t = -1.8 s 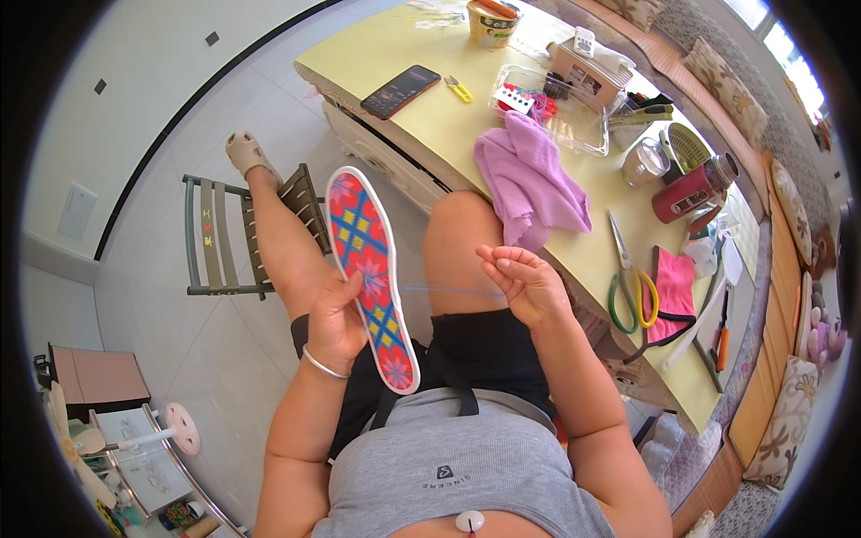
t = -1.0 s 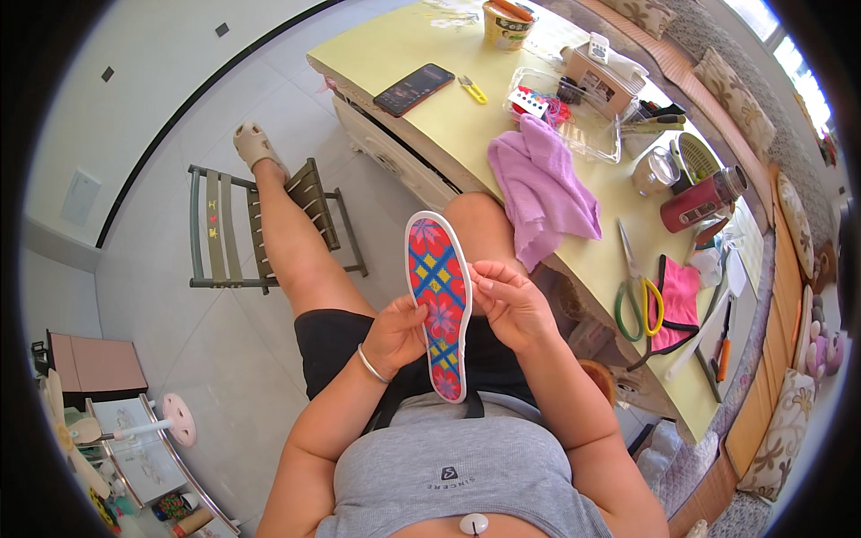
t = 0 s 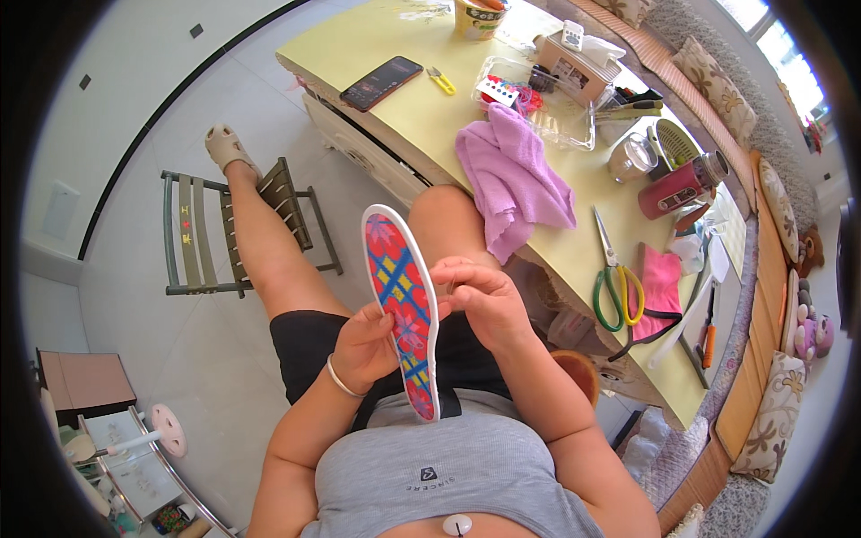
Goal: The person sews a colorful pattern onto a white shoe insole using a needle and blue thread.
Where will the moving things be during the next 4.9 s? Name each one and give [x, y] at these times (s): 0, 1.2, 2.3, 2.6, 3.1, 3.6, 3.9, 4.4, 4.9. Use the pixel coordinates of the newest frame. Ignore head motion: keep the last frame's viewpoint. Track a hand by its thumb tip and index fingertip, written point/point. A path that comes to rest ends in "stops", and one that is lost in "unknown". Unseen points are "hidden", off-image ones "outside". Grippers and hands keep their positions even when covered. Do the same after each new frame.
colorful embroidered shoe insole: [406, 312] [375, 278] [404, 298] [388, 297] [395, 296] [469, 303] stops
sewing needle with blue thread: [437, 291] [460, 354] [412, 313] [461, 288] [506, 278] [491, 286] [499, 284] [478, 254] [458, 249]
left hand: [386, 313]/[421, 295] [359, 283]/[365, 288] [391, 308]/[387, 312] [371, 289]/[379, 299] [381, 285]/[389, 284] [475, 305]/[464, 275] [476, 288]/[474, 283] [456, 249]/[454, 251] [428, 249]/[426, 230]
right hand: [464, 289]/[442, 277] [481, 360]/[483, 357] [414, 322]/[422, 318] [479, 285]/[481, 286] [535, 273]/[529, 273] [506, 283]/[504, 287] [526, 266]/[527, 279] [499, 256]/[486, 252] [493, 252]/[492, 254]

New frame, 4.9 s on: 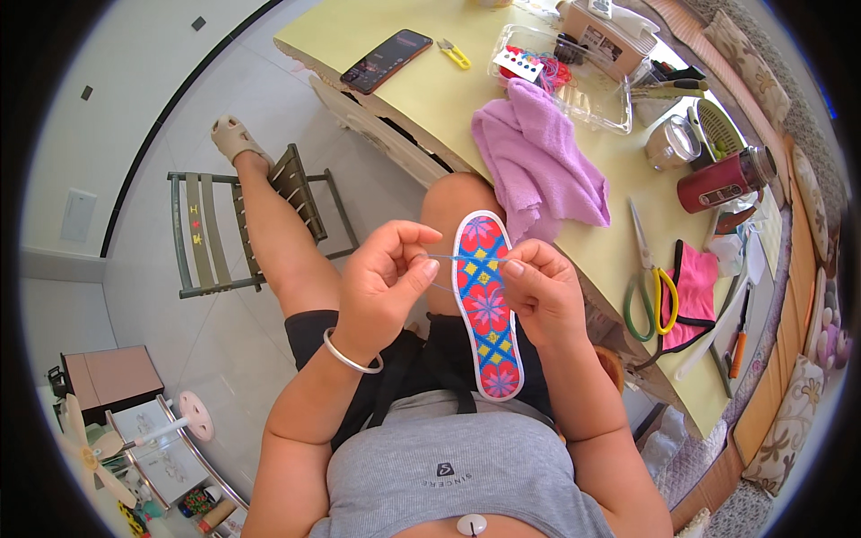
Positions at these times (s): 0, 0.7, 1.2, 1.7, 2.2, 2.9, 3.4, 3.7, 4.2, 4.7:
colorful embroidered shoe insole: [487, 304] [487, 304] [487, 304] [487, 304] [487, 304] [487, 304] [382, 259] [262, 259] [341, 301] [322, 315]
sewing needle with blue thread: [471, 258] [483, 265] [470, 269] [475, 275] [473, 259] [574, 288] [650, 291] [694, 309] [471, 310] [343, 332]
left hand: [435, 261]/[434, 237] [454, 268]/[456, 260] [464, 279]/[464, 262] [461, 281]/[459, 279] [437, 262]/[440, 270] [435, 314]/[432, 304] [362, 253]/[368, 237] [247, 256]/[248, 241] [318, 306]/[322, 295] [323, 299]/[361, 299]
right hand: [511, 261]/[510, 262] [510, 266]/[507, 256] [479, 273]/[479, 271] [489, 261]/[486, 265] [506, 252]/[501, 256] [613, 270]/[602, 259] [712, 295]/[710, 273] [751, 301]/[750, 286] [485, 288]/[483, 284] [371, 337]/[354, 336]

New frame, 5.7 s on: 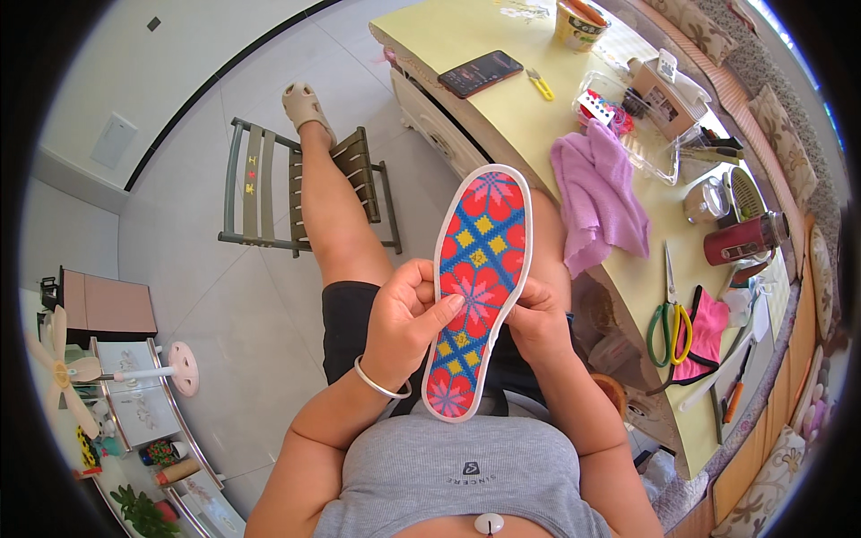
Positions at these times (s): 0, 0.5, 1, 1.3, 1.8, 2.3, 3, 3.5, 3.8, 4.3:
colorful embroidered shoe insole: [475, 291] [487, 295] [479, 289] [479, 287] [330, 210] [418, 248] [363, 210] [318, 206] [317, 208] [327, 214]
sewing needle with blue thread: hidden hidden hidden [477, 302] [765, 317] [536, 274] [433, 112] [368, 205] [370, 204] [382, 238]
left hand: [457, 296]/[451, 279] [473, 313]/[468, 286] [469, 307]/[462, 284] [472, 306]/[463, 288] [332, 222]/[321, 224] [413, 260]/[408, 232] [364, 234]/[352, 219] [317, 236]/[304, 213] [316, 239]/[303, 216] [325, 249]/[308, 223]
right hand: [489, 303]/[480, 286] [495, 303]/[488, 284] [522, 285]/[524, 275] [493, 305]/[493, 301] [803, 334]/[802, 331] [559, 259]/[559, 242] [448, 114]/[437, 112] [376, 199]/[375, 192] [379, 201]/[383, 206] [457, 183]/[427, 231]

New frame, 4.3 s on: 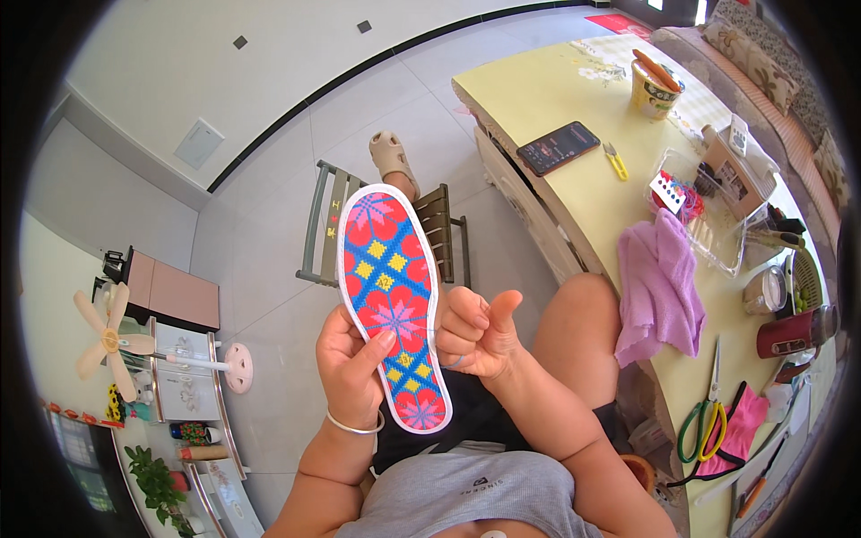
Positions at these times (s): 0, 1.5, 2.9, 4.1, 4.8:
colorful embroidered shoe insole: [393, 308] [398, 303] [406, 306] [464, 332] [381, 285]
sewing needle with blue thread: [441, 327] [423, 317] [424, 323] hidden [755, 343]
left hand: [389, 331]/[377, 305] [395, 325]/[389, 304] [404, 331]/[401, 310] [443, 354]/[443, 328] [374, 298]/[375, 281]
right hand: [516, 286]/[483, 325] [426, 316]/[432, 313] [438, 329]/[438, 320] [475, 343]/[464, 327] [800, 361]/[800, 364]

